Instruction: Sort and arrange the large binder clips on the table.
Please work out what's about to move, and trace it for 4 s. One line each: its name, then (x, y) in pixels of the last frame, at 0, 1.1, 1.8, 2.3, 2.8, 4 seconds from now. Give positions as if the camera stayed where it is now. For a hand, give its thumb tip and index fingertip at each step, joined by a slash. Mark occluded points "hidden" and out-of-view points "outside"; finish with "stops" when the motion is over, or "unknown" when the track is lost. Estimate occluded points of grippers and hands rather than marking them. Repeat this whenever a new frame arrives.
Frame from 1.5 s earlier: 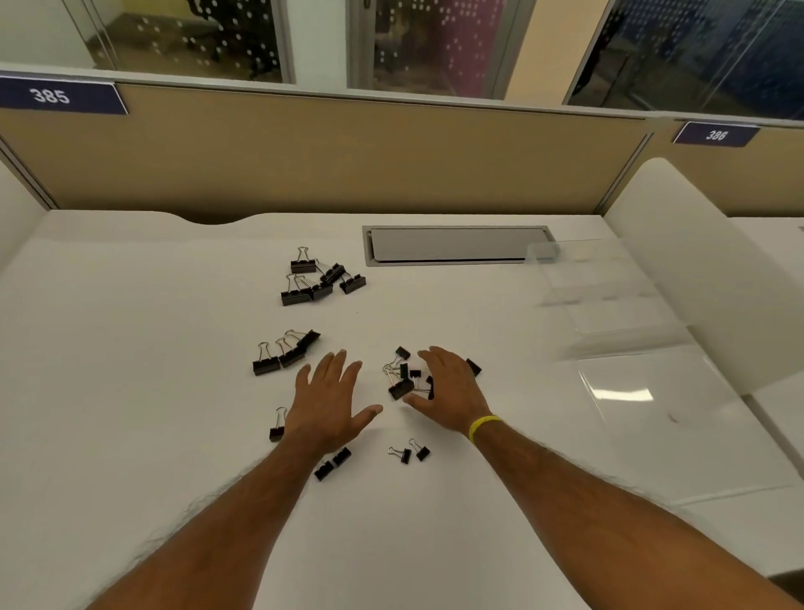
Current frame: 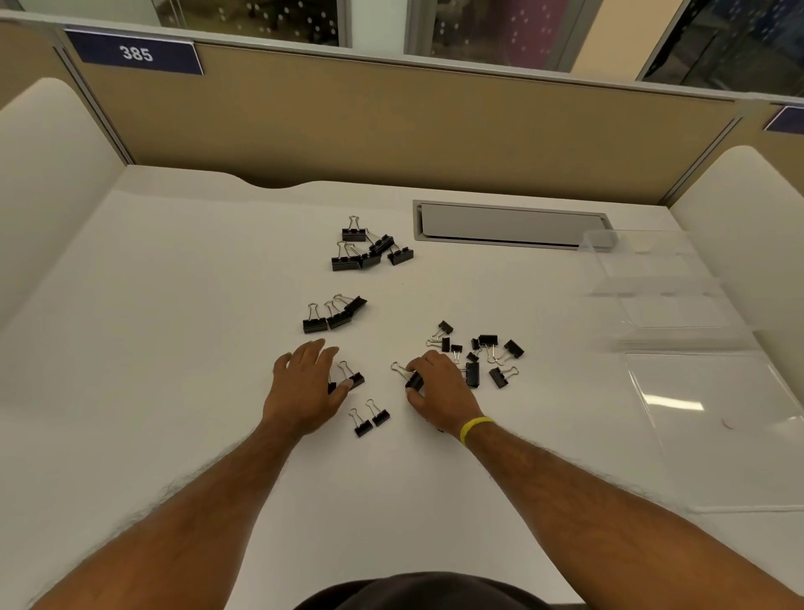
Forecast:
large black binder clip: (413, 380) (338, 316) (325, 316) (332, 315) stops
large black binder clip: (472, 374) (472, 374) (472, 374) (472, 374) hidden (393, 339)
left hand: (347, 379)/(331, 347) (314, 378)/(300, 349) (311, 361)/(298, 335) (334, 366)/(321, 339) (373, 376)/(363, 343) (330, 381)/(316, 355)
right hand: (408, 386)/(409, 367) (334, 325)/(340, 309) (317, 317)/(327, 300) (357, 351)/(365, 327) (424, 380)/(429, 355) (382, 348)/(389, 329)

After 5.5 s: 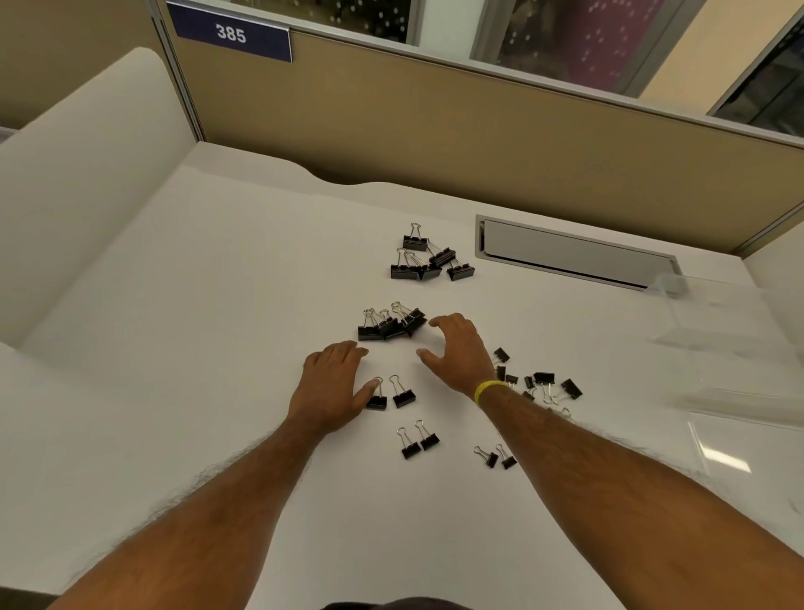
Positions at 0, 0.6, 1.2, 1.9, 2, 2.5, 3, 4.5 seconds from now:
medium black binder clip: (553, 419) (553, 419) (551, 425) (547, 434) (535, 430) (516, 427) (486, 409) (483, 408)
medium black binder clip: (572, 389) (572, 389) (572, 389) (572, 389) (572, 389) (572, 389) hidden (559, 417)
medium black binder clip: (544, 379) (544, 379) (544, 379) (544, 379) (544, 379) (544, 379) (544, 379) (560, 427)
left hand: (375, 378)/(362, 352) (404, 407)/(395, 368) (452, 416)/(442, 378) (502, 422)/(491, 394) (519, 418)/(504, 401) (508, 420)/(510, 412) (490, 413)/(494, 406) (485, 411)/(490, 404)
right hand: (420, 350)/(431, 325) (438, 412)/(446, 376) (526, 421)/(534, 401) (537, 434)/(535, 426) (528, 432)/(527, 423) (520, 437)/(522, 416) (550, 409)/(545, 371) (555, 433)/(555, 417)

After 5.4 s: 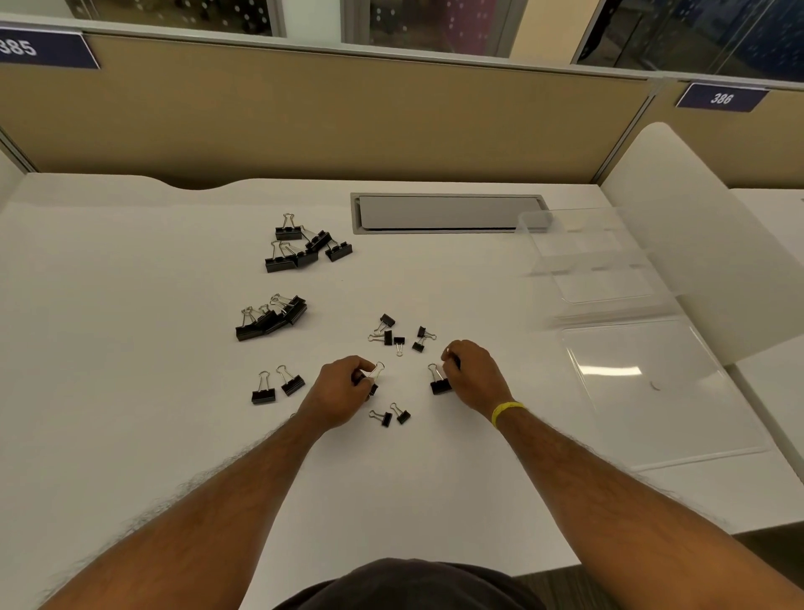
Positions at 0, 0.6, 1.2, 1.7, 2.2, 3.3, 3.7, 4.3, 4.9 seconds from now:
medium black binder clip: (362, 375) (349, 372) (264, 368) (234, 387) (236, 394) stops
medium black binder clip: (452, 360) (446, 374) (366, 357) (317, 359) (308, 365) (300, 371) stops
medium black binder clip: (440, 385) (442, 382) (364, 363) (314, 364) (302, 373) (287, 380) stops
left hand: (367, 377)/(372, 369) (355, 372)/(359, 365) (270, 367)/(274, 363) (234, 383)/(236, 385) (236, 389)/(235, 385) (249, 384)/(248, 375) (274, 383)/(273, 369) (331, 383)/(331, 354) (346, 366)/(345, 343)
right hand: (450, 360)/(447, 366) (435, 385)/(448, 380) (347, 364)/(363, 362) (301, 369)/(317, 359) (297, 375)/(303, 358) (321, 370)/(310, 363) (345, 379)/(339, 367) (399, 366)/(399, 344) (395, 353)/(380, 340)

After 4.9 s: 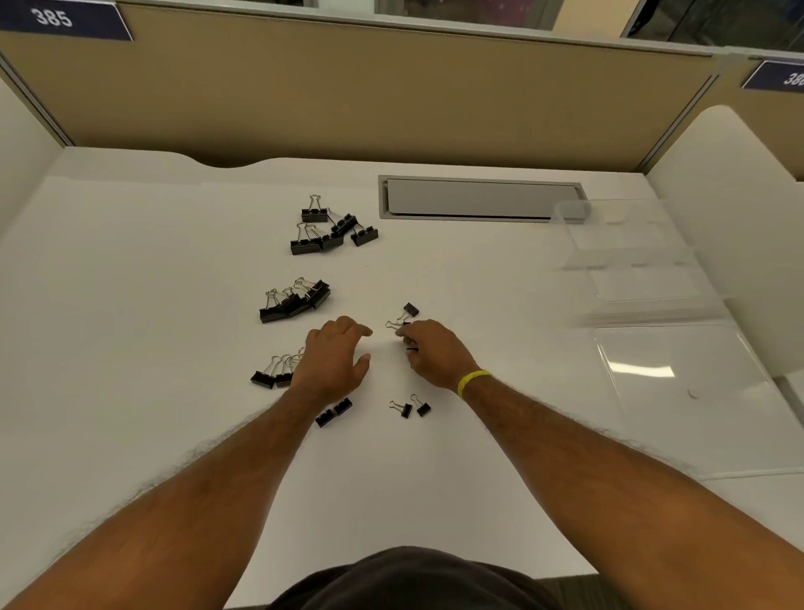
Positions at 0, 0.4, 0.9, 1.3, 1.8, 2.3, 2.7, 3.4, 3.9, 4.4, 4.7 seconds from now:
small black binder clip: (411, 309) (411, 309) (411, 309) (410, 309) (424, 306) (394, 325) (352, 368) (341, 405) (330, 417) stops
small black binder clip: (406, 327) (406, 327) (406, 327) (406, 327) (404, 328) (383, 331) (331, 377) (299, 424) (299, 433) stops
left hand: (367, 355)/(368, 331) (408, 358)/(404, 325) (407, 351)/(403, 330) (395, 333)/(390, 313) (406, 333)/(402, 320) (395, 334)/(385, 325) (335, 386)/(332, 367) (305, 432)/(309, 410) (313, 440)/(314, 408) (327, 437)/(320, 401) (346, 402)/(346, 384)
right hand: (418, 344)/(403, 330) (434, 337)/(427, 324) (443, 315)/(429, 308) (426, 319)/(406, 302) (423, 311)/(426, 300) (395, 326)/(393, 326) (349, 375)/(352, 367) (331, 433)/(333, 383) (320, 437)/(319, 405) (371, 382)/(376, 363) (440, 365)/(445, 337)

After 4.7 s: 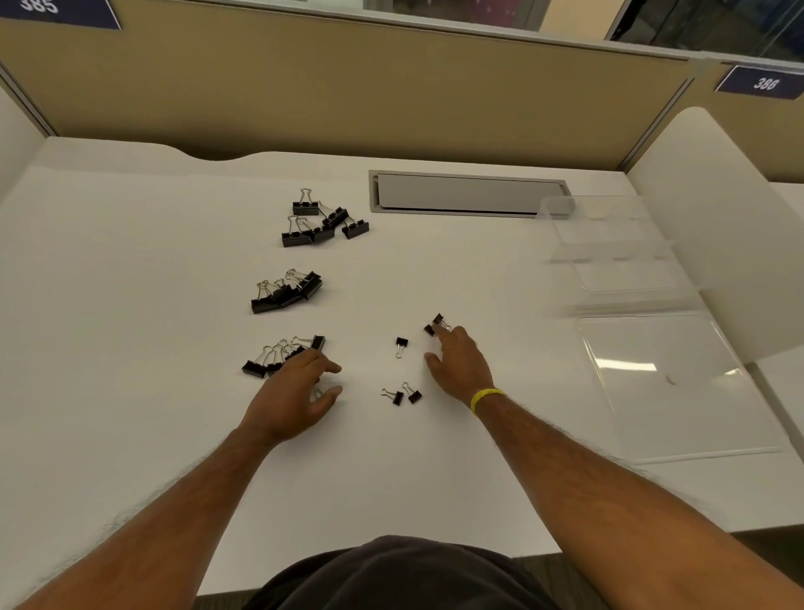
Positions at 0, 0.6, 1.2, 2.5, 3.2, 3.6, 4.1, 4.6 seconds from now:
tiny black binder clip: (401, 343) (401, 343) (401, 358) (393, 378) (391, 390) (392, 400) stops
tiny black binder clip: (430, 330) (415, 351) (412, 363) (403, 398) stops
tiny black binder clip: (438, 319) (438, 319) (438, 319) (416, 372) (410, 387) stops
left hand: (339, 390)/(339, 372) (387, 354)/(391, 334) (393, 359)/(396, 354) (389, 378)/(396, 368) (379, 385)/(401, 378) (341, 345)/(352, 327) (301, 318)/(274, 275) (299, 305)/(275, 264)
right hand: (431, 354)/(435, 327) (421, 354)/(420, 341) (419, 371)/(414, 361) (430, 378)/(415, 363) (435, 387)/(411, 377) (419, 353)/(400, 344) (343, 324)/(346, 293) (327, 322)/(342, 274)

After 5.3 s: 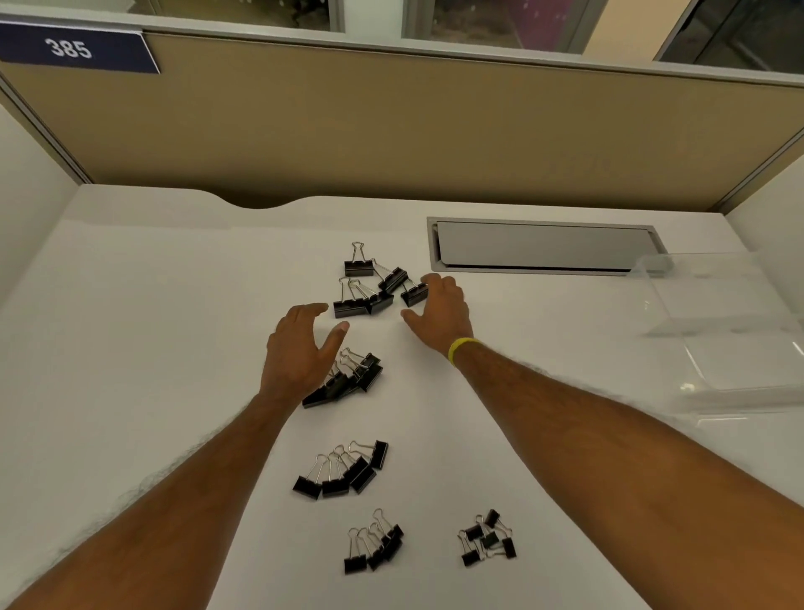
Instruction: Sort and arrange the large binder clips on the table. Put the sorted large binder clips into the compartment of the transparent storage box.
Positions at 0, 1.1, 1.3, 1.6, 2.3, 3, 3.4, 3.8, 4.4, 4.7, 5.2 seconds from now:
extra-large black binder clip: (415, 294) (339, 294) (319, 300) (315, 298) (335, 295) (310, 322) (325, 328) (318, 331) (337, 328) (367, 355) (446, 434)
extra-large black binder clip: (393, 280) (393, 280) (394, 281) (393, 279) (357, 297) (318, 325) (332, 331) (324, 334) (342, 330) (373, 352) (447, 427)
pair of extra-large black binder clips: (362, 306) (362, 306) (362, 306) (362, 306) (360, 305) (358, 305) (355, 300) (349, 303) (362, 303) (388, 340) (468, 431)
left hand: (342, 323)/(326, 306) (347, 295)/(354, 281) (331, 297)/(335, 284) (325, 283)/(331, 281) (340, 269)/(362, 280) (316, 305)/(317, 300) (332, 310)/(332, 305) (318, 307)/(326, 313) (320, 289)/(351, 305) (338, 298)/(393, 319) (416, 363)/(481, 400)
right hand: (405, 310)/(424, 281) (361, 309)/(364, 294) (384, 286)/(392, 273) (383, 285)/(396, 272) (338, 297)/(339, 290) (365, 302)/(384, 285) (348, 296)/(367, 283) (338, 309)/(357, 287) (351, 307)/(352, 290) (374, 340)/(376, 316) (444, 456)/(452, 404)

